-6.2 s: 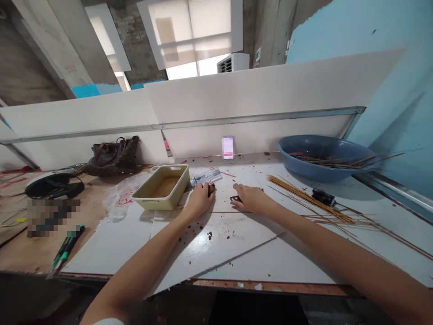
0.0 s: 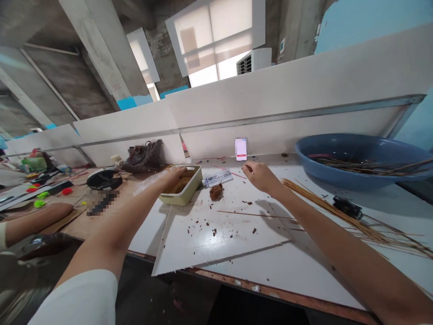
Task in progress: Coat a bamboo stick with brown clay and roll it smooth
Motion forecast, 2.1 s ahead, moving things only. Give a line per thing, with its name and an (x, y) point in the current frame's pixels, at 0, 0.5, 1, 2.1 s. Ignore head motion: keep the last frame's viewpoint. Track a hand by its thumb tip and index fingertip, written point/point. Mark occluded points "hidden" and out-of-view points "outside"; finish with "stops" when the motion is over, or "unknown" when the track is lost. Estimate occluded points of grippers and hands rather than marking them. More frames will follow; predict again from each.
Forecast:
small piece of brown clay: hidden (246, 172) (246, 173) (248, 158)
right hand: (244, 167)/(245, 175) (241, 170)/(244, 178) (241, 171)/(245, 179) (247, 161)/(243, 156)

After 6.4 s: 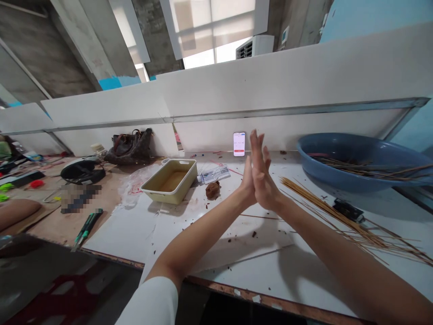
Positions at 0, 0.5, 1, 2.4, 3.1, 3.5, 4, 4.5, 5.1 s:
small piece of brown clay: hidden hidden (261, 177) (250, 169) (268, 181) (268, 183) (266, 183) stops
right hand: (250, 177)/(257, 134) (265, 162)/(268, 130) (267, 155)/(263, 127) (240, 171)/(246, 171) (277, 146)/(277, 134) (274, 147)/(274, 134) (273, 146)/(269, 141) (280, 151)/(282, 134) (282, 160)/(275, 128)

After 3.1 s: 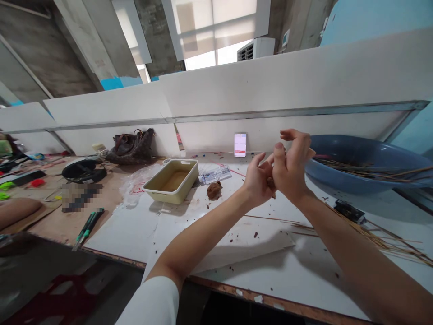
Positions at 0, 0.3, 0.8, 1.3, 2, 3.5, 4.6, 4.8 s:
small piece of brown clay: (271, 181) (270, 183) (268, 183) (267, 182) (265, 182) hidden (226, 193) (226, 194)
thin bamboo stick: (268, 219) (268, 219) (268, 219) (268, 219) (268, 219) (268, 219) (269, 197) (268, 200)
left hand: (267, 155)/(287, 150) (261, 153)/(287, 150) (259, 153)/(279, 150) (262, 154)/(276, 145) (257, 158)/(270, 152) unknown
right hand: (280, 147)/(280, 135) (277, 148)/(277, 134) (275, 147)/(271, 142) (282, 152)/(284, 135) (285, 160)/(278, 129) (285, 154)/(271, 141) (284, 202)/(280, 204) (288, 206)/(278, 205)

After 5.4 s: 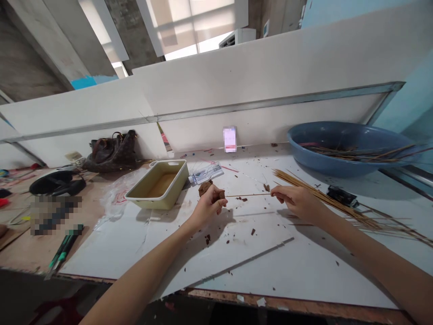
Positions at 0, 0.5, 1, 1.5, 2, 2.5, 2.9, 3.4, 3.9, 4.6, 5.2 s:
small piece of brown clay: (220, 195) (219, 198) (220, 201) (222, 199) (224, 201) (229, 205) (238, 212) (252, 216) (255, 212) (257, 215) (257, 215)
thin bamboo stick: (262, 194) (262, 197) (262, 200) (264, 198) (261, 199) (257, 203) (248, 212) (261, 217) (263, 212) stops
left hand: (228, 199)/(219, 199) (230, 201)/(220, 201) (230, 206)/(223, 206) (232, 205)/(227, 201) (231, 206)/(227, 203) (238, 212)/(233, 208) (245, 217)/(240, 213) (250, 220)/(249, 209) (242, 211)/(239, 217) (244, 211)/(244, 217) (246, 210)/(244, 218)
right hand: (285, 199)/(272, 198) (284, 199)/(269, 200) (291, 204)/(270, 203) (280, 199)/(269, 200) (282, 200)/(270, 202) (276, 204)/(264, 206) (263, 215)/(251, 213) (254, 223)/(247, 213) (257, 218)/(251, 213) (255, 220)/(245, 211) (256, 219)/(248, 215)

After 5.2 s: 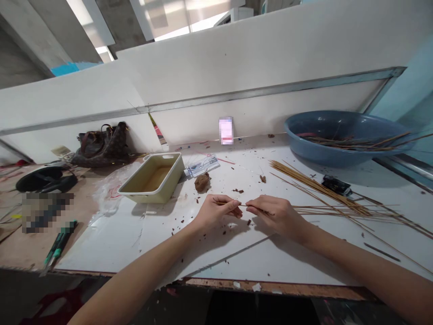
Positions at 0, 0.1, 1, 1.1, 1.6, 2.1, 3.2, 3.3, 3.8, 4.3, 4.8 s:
left hand: (241, 202)/(240, 209) (239, 200)/(239, 207) (238, 200)/(238, 209) (239, 200)/(238, 209) (236, 196)/(236, 205) (236, 195)/(241, 201) (237, 195)/(240, 203) (237, 195)/(240, 203) (238, 198)/(240, 208) (238, 197)/(239, 208) (235, 194)/(238, 206)
right hand: (252, 211)/(243, 206) (250, 212)/(242, 201) (251, 211)/(244, 206) (251, 212)/(244, 208) (248, 216)/(242, 204) (249, 207)/(241, 194) (250, 209)/(244, 199) (251, 208)/(243, 198) (251, 209)/(246, 205) (249, 211)/(243, 200) (249, 209)/(247, 203)

